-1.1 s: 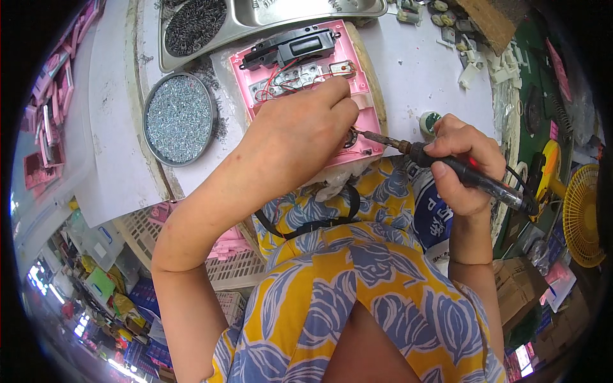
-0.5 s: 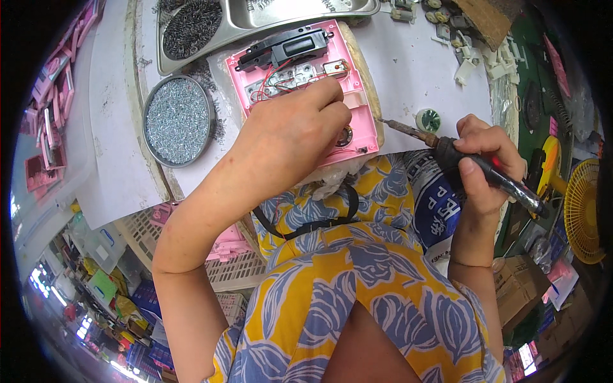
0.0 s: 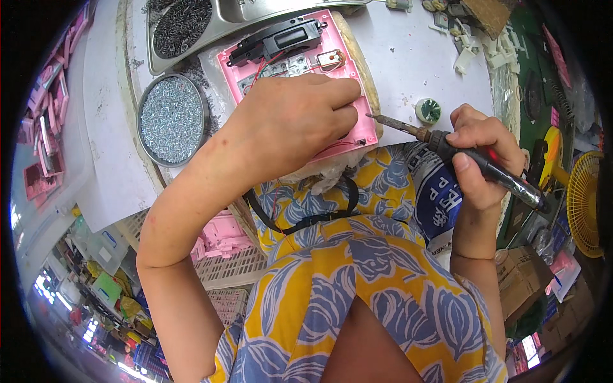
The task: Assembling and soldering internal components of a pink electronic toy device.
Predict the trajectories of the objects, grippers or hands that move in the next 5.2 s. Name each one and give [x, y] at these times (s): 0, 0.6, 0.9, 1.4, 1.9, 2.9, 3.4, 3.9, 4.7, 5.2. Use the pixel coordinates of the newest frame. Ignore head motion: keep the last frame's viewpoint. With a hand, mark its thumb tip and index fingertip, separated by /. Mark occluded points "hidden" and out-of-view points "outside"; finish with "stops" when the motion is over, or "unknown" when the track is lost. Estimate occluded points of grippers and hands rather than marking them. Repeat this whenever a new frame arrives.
black-handled soldering iron: [464, 157] [454, 165] [454, 167] [583, 193] [571, 124] stops
thin red and black motor wires: [334, 67] [334, 67] [334, 67] [334, 67] [334, 67] [334, 67] [334, 67] [336, 68] [342, 66] [346, 59]
left hand: [329, 131]/[342, 117] [328, 130]/[343, 119] [329, 132]/[341, 121] [317, 134]/[328, 123] [319, 127]/[342, 113] [307, 72]/[308, 51] [297, 81]/[305, 69] [291, 86]/[291, 80] [301, 85]/[327, 57] [299, 82]/[324, 58]
right hand: [454, 159]/[454, 137] [430, 165]/[430, 145] [425, 164]/[426, 145] [582, 177]/[582, 177] [571, 142]/[563, 131] [377, 74]/[380, 61] [356, 62]/[355, 54] [345, 59]/[362, 61] [346, 56]/[360, 53] [342, 59]/[356, 43]

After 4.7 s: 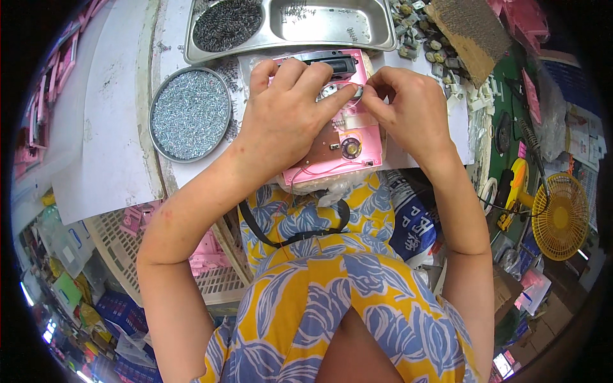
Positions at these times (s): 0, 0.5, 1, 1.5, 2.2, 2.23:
thin red and black motor wires: [360, 99] [364, 93] [367, 88] [364, 91] [360, 83] [360, 83]
left hand: [326, 108]/[352, 89] [324, 106]/[348, 89] [328, 109]/[355, 90] [328, 109]/[357, 89] [321, 115]/[342, 92] [318, 118]/[338, 94]
right hand: [364, 91]/[374, 90] [359, 92]/[372, 82] [376, 85]/[376, 88] [370, 91]/[373, 87] [392, 90]/[390, 86] [393, 91]/[391, 87]

